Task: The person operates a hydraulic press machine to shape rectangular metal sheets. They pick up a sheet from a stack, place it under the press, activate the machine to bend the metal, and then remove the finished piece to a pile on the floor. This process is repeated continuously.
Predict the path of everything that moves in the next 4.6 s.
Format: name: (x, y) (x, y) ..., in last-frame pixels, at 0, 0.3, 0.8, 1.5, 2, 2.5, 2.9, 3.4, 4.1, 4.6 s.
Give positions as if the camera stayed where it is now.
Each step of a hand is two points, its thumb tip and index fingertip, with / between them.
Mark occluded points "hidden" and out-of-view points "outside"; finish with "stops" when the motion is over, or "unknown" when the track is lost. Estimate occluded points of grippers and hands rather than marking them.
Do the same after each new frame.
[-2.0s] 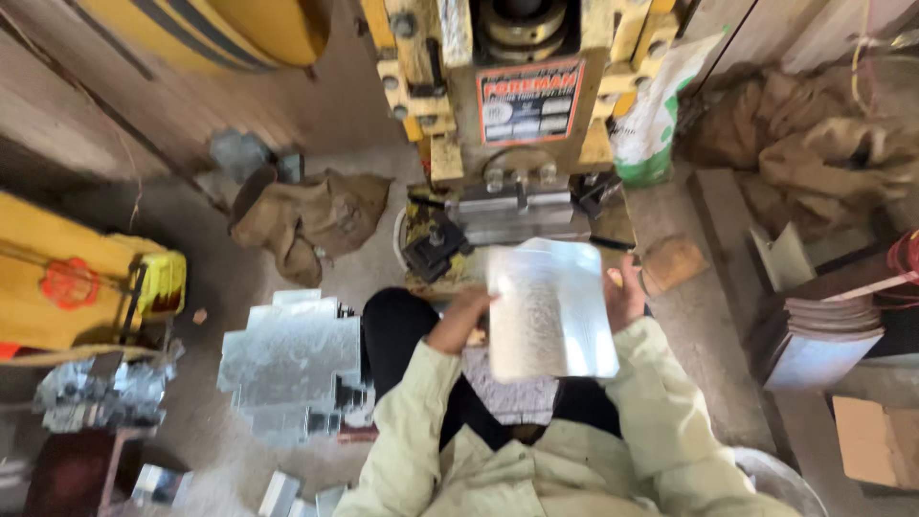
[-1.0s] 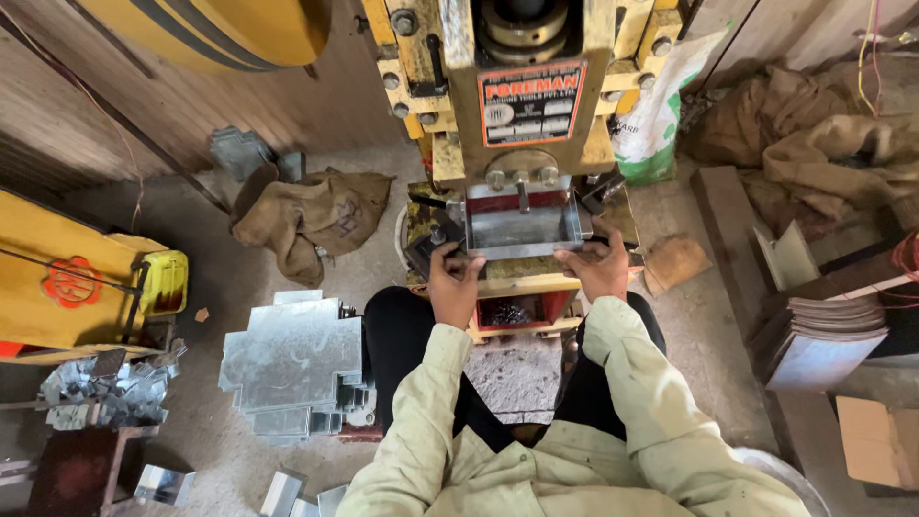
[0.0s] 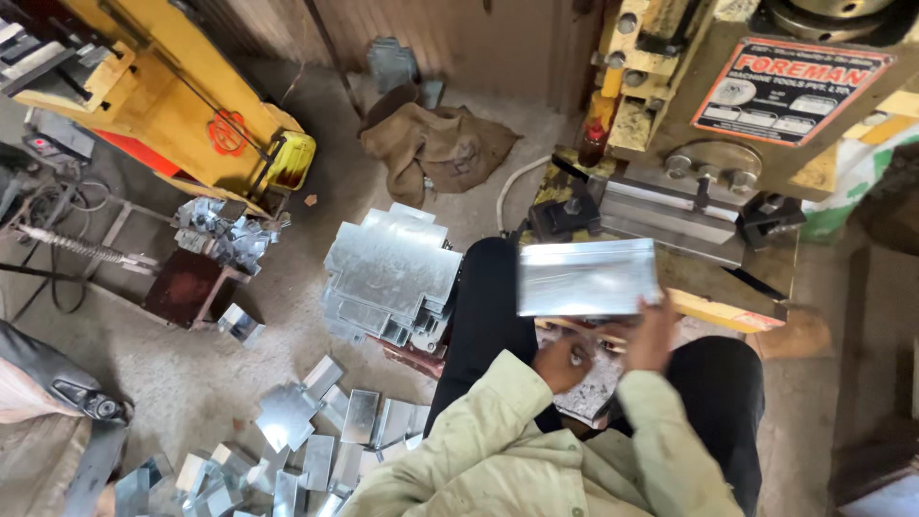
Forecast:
galvanized metal sheet: (586, 279) (321, 456) hidden hidden hidden hidden hidden hidden hidden hidden
galvanized metal sheet: (392, 264) (392, 264) (382, 265) (341, 284) (603, 286) (657, 247) (656, 254) (627, 276) (657, 259) (659, 256)
left hand: (590, 359)/(591, 350) (591, 332)/(591, 325) (375, 261)/(332, 252) (323, 293)/(305, 294) (550, 265)/(549, 255) (581, 267)/(589, 265) (581, 277)/(587, 270) (560, 307)/(563, 301) (582, 284)/(587, 267) (576, 276)/(585, 260)
right hand: (650, 300)/(663, 280) (445, 397)/(429, 401) (534, 363)/(523, 363) (577, 390)/(567, 389) (661, 337)/(657, 313) (706, 304)/(721, 280) (709, 302)/(719, 278) (660, 337)/(668, 316) (704, 319)/(724, 293) (728, 308)/(722, 284)

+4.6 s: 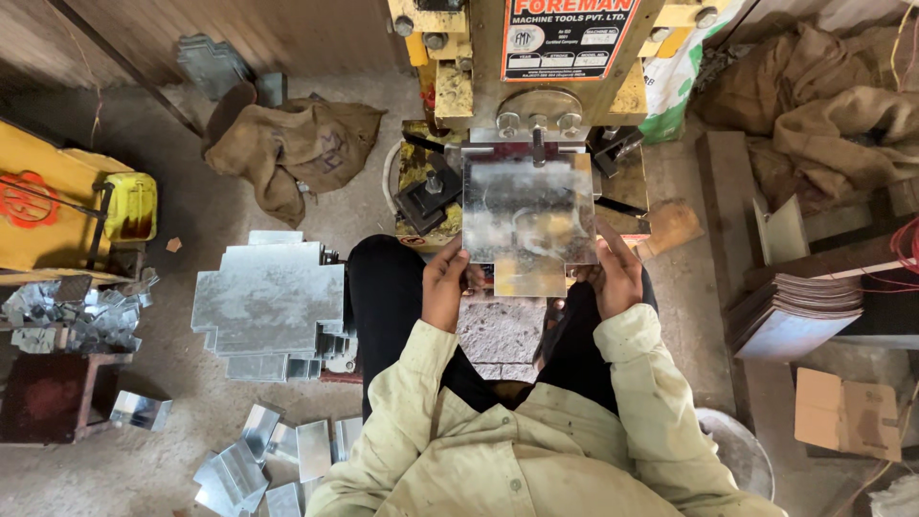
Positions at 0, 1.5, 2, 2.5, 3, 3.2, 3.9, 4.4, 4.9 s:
galvanized metal sheet: (528, 215) (523, 219) (528, 207) (531, 211) (515, 197) (550, 205) (523, 191) (519, 180) (533, 196)
left hand: (463, 254)/(468, 234) (485, 245)/(471, 234) (467, 257)/(477, 248) (452, 246)/(473, 253) (459, 250)/(483, 244) (483, 252)/(495, 239) (492, 266)/(502, 258) (515, 201)/(518, 224) (434, 215)/(470, 204)
right hand: (602, 245)/(593, 222) (572, 317)/(559, 308) (589, 261)/(599, 228) (621, 238)/(596, 234) (588, 206)/(580, 201) (576, 240)/(572, 230) (535, 239)/(534, 237) (579, 240)/(545, 240) (570, 213)/(582, 192)

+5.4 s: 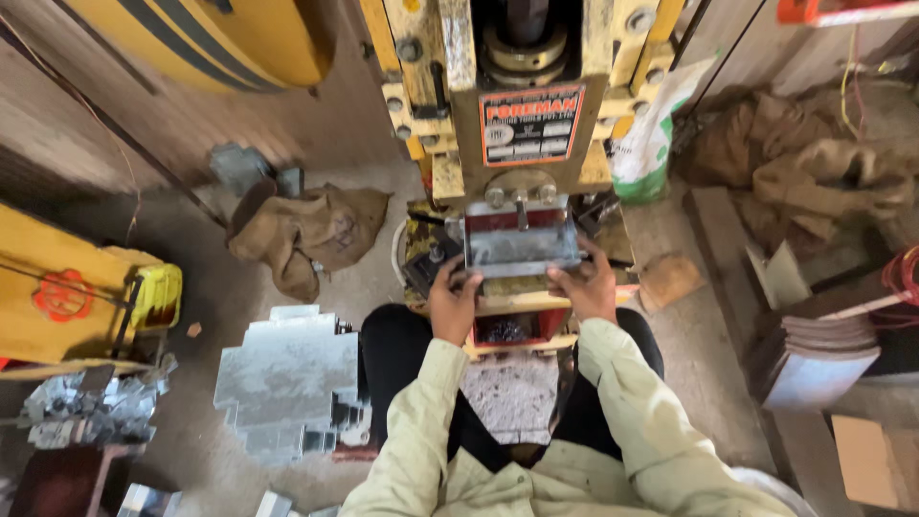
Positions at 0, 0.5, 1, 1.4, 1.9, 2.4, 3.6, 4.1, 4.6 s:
galvanized metal sheet: (521, 240) (529, 248) (482, 326) outside hidden hidden hidden hidden hidden
galvanized metal sheet: (287, 372) (287, 372) (287, 372) (287, 372) (280, 385) (276, 377) (531, 272) (531, 241) (546, 282)
left hand: (477, 277)/(464, 256) (499, 278)/(471, 246) (504, 405)/(503, 378) (467, 362)/(465, 342) (259, 411)/(215, 414) (248, 415)/(238, 410) (472, 305)/(480, 289) (448, 295)/(474, 286) (491, 331)/(506, 304)
right hand: (553, 274)/(577, 240) (560, 260)/(580, 230) (544, 312)/(562, 288) (389, 457)/(370, 469) (482, 377)/(470, 374) (499, 369)/(488, 365) (594, 293)/(590, 278) (627, 272)/(601, 262) (553, 365)/(527, 368)

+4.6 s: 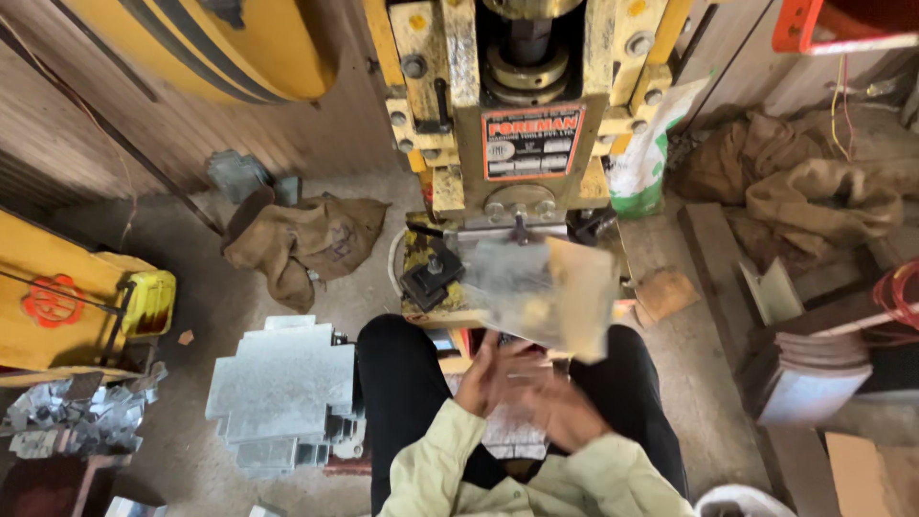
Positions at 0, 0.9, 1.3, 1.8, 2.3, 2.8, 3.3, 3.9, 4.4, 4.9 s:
galvanized metal sheet: (541, 292) (518, 275) (526, 273) (557, 263) (520, 268) (525, 243) (551, 311) (518, 247) (520, 251) (517, 291)
left hand: (487, 341)/(501, 313) (465, 313)/(473, 299) (437, 306)/(465, 298) (470, 307)/(492, 297) (472, 310)/(470, 292) (507, 313)/(510, 314) (499, 315)/(510, 322) (475, 286)/(462, 262) (471, 278)/(452, 279) (479, 336)/(453, 307)
right hand: (549, 375)/(523, 378) (578, 296)/(580, 279) (612, 278)/(585, 282) (592, 289)/(594, 276) (536, 312)/(528, 321) (543, 310)/(534, 311) (616, 292)/(574, 283) (550, 281)/(572, 237) (551, 277)/(586, 242) (578, 290)/(562, 282)

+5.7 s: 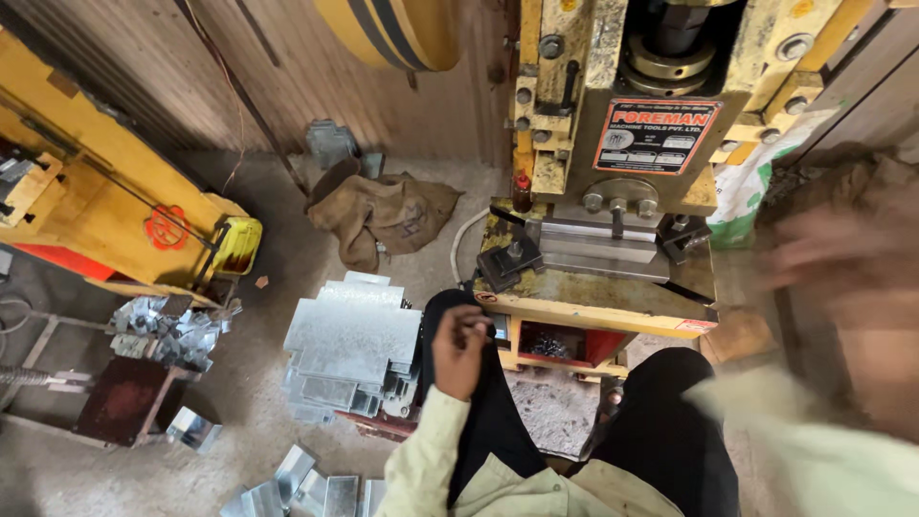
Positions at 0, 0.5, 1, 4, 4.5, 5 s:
left hand: (483, 328)/(481, 314) (485, 332)/(482, 317) (495, 345)/(493, 333) unknown

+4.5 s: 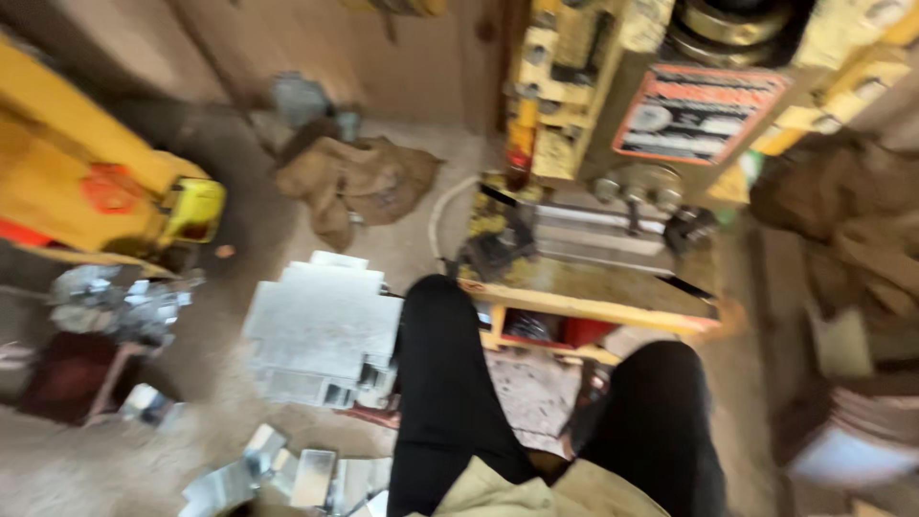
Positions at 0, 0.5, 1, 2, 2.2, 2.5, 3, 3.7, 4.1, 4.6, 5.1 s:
galvanized metal sheet: (322, 319) (281, 324) (270, 359) (537, 284) (537, 262) (538, 254) (551, 229) (554, 263) (547, 270) (542, 248) (541, 245)
left hand: (310, 379)/(285, 358) (356, 281)/(334, 265) (251, 391)/(225, 407) (480, 299)/(480, 300) (480, 287)/(482, 285) (479, 277)/(482, 267) (445, 259)/(473, 264) (509, 275)/(507, 260) (490, 289)/(494, 285) (489, 280)/(491, 268) (459, 268)/(492, 272)
right hand: (715, 352)/(712, 333) (522, 423)/(514, 408) (520, 382)/(514, 368) (585, 327)/(592, 295) (595, 301)/(599, 273) (598, 286)/(596, 266) (647, 259)/(613, 254) (571, 358)/(557, 347) (591, 312)/(605, 285) (596, 289)/(600, 264) (636, 264)/(599, 256)

